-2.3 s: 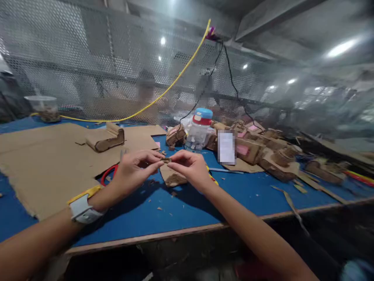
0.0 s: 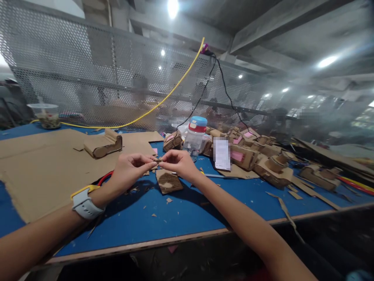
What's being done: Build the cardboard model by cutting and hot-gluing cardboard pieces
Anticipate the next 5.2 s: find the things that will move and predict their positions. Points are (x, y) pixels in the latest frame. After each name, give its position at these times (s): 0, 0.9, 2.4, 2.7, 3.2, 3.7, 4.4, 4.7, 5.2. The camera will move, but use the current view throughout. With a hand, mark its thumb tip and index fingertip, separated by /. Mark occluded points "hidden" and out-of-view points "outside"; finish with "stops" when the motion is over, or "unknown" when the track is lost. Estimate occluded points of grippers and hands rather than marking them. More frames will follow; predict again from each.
small cardboard piece: (158, 161) (158, 161) (159, 162) (159, 163) (161, 163) (161, 162) (158, 166) (157, 169) (154, 164)
left hand: (159, 163)/(154, 165) (158, 163)/(154, 162) (157, 166)/(155, 166) (157, 167)/(156, 169) (158, 167)/(157, 169) (156, 163)/(159, 160) (159, 161)/(155, 172) stops
right hand: (155, 167)/(162, 163) (156, 166)/(161, 164) (162, 164)/(165, 172) (163, 165)/(165, 173) (166, 163)/(167, 172) (168, 161)/(167, 168) (161, 167)/(163, 173) (161, 169)/(160, 173) (183, 152)/(181, 154)

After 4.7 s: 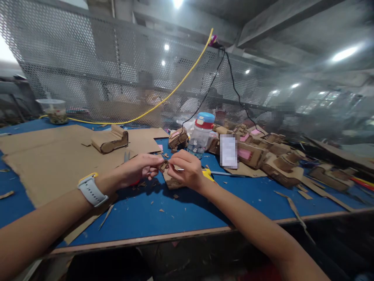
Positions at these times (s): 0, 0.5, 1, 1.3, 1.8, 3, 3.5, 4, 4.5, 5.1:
small cardboard piece: (164, 165) (162, 160) (161, 159) (159, 157) (163, 158) (169, 183) (166, 187) (168, 184) (168, 185) hidden
yellow hot glue gun: (207, 174) (207, 174) (201, 175) (207, 173) (222, 169) (242, 213) (237, 208) stops
left hand: (166, 160)/(161, 169) (163, 160)/(161, 167) (164, 158)/(164, 167) (161, 156)/(161, 163) (164, 159)/(165, 166) (166, 192)/(175, 186) (170, 190)/(174, 183) (170, 192)/(170, 184) (170, 187)/(169, 188) (168, 185)/(165, 188)
right hand: (168, 165)/(167, 169) (191, 148)/(189, 151) (206, 180)/(209, 185) (209, 184)/(205, 179) (217, 175)/(216, 183) (223, 221)/(223, 216) (221, 217)/(220, 210) (220, 216)/(219, 209) stops

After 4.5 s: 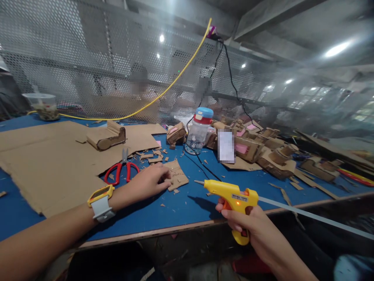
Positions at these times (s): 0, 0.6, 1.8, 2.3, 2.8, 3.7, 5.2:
small cardboard piece: (168, 180) hidden (178, 170) stops
yellow hot glue gun: (234, 200) (234, 199) (223, 210) (215, 208) (216, 208) (212, 210) (216, 210)
left hand: (170, 183)/(169, 184) (167, 181)/(165, 184) (182, 171)/(179, 176) (183, 171)/(180, 177) (183, 172)/(180, 178) (182, 170)/(180, 176) (184, 174)/(183, 179)
right hand: (219, 208)/(217, 202) (219, 208)/(216, 202) (204, 202)/(209, 209) (202, 199)/(208, 210) (203, 198)/(211, 212) (202, 202)/(206, 211) (205, 199)/(212, 214)

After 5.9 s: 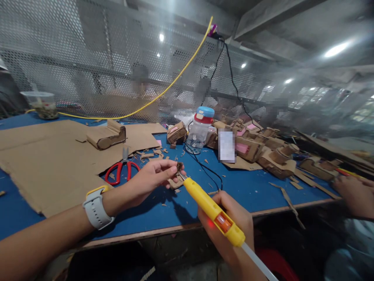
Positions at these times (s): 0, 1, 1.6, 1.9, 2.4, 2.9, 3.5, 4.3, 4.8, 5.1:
small cardboard piece: (179, 167) (180, 169) (181, 170) (181, 171) (181, 170) (181, 170) (181, 171) (176, 163) (167, 152) (167, 153)
yellow hot glue gun: (214, 212) (214, 207) (215, 209) (218, 210) (220, 212) (217, 209) (218, 211) (217, 200) (197, 170) (198, 168)
left hand: (185, 170)/(183, 175) (184, 171)/(184, 171) (184, 172)/(183, 173) (184, 173)/(183, 173) (184, 172)/(184, 173) (185, 173)/(184, 173) (185, 174)/(183, 173) (182, 165)/(178, 164) (175, 155)/(170, 153) (174, 155)/(170, 155)
right hand: (204, 204)/(213, 217) (207, 201)/(215, 216) (206, 200)/(219, 217) (209, 202)/(221, 220) (212, 202)/(226, 221) (204, 205)/(215, 218) (206, 205)/(221, 219) (207, 198)/(218, 210) (189, 181)/(195, 178) (187, 171)/(193, 176)

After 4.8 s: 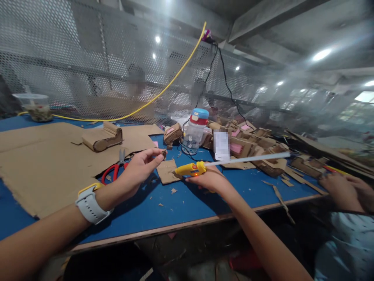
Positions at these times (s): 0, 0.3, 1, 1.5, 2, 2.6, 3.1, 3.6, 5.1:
small cardboard piece: (164, 154) (163, 154) (164, 155) (157, 144) (161, 150) (162, 152) (161, 152) (161, 153) (159, 157)
yellow hot glue gun: (193, 170) (194, 168) (194, 171) (202, 179) stops
left hand: (172, 156)/(167, 155) (170, 156)/(167, 156) (170, 157)/(166, 161) (163, 146)/(159, 151) (165, 151)/(163, 156) (165, 154)/(163, 157) (164, 154)/(163, 155) (165, 154)/(163, 155) (164, 160)/(163, 161)
right hand: (186, 181)/(192, 179) (184, 172)/(190, 177) (179, 166)/(185, 156) (156, 158)/(160, 135) (158, 160)/(158, 142) (161, 157)/(159, 149) (161, 155)/(160, 152) (160, 156)/(158, 153) (157, 161)/(155, 157)

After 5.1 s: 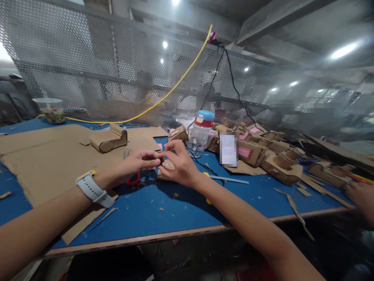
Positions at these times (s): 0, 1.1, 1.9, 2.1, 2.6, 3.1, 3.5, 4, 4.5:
left hand: (166, 162)/(164, 163) (162, 162)/(164, 160) (163, 160)/(165, 159) (162, 161)/(162, 162) (164, 155)/(163, 155) (162, 153)/(164, 150) (163, 156)/(158, 157) (159, 152)/(156, 156) (162, 151)/(159, 156)
right hand: (159, 163)/(157, 159) (159, 164)/(156, 158) (160, 163)/(158, 157) (162, 160)/(159, 156) (163, 157)/(161, 152) stops

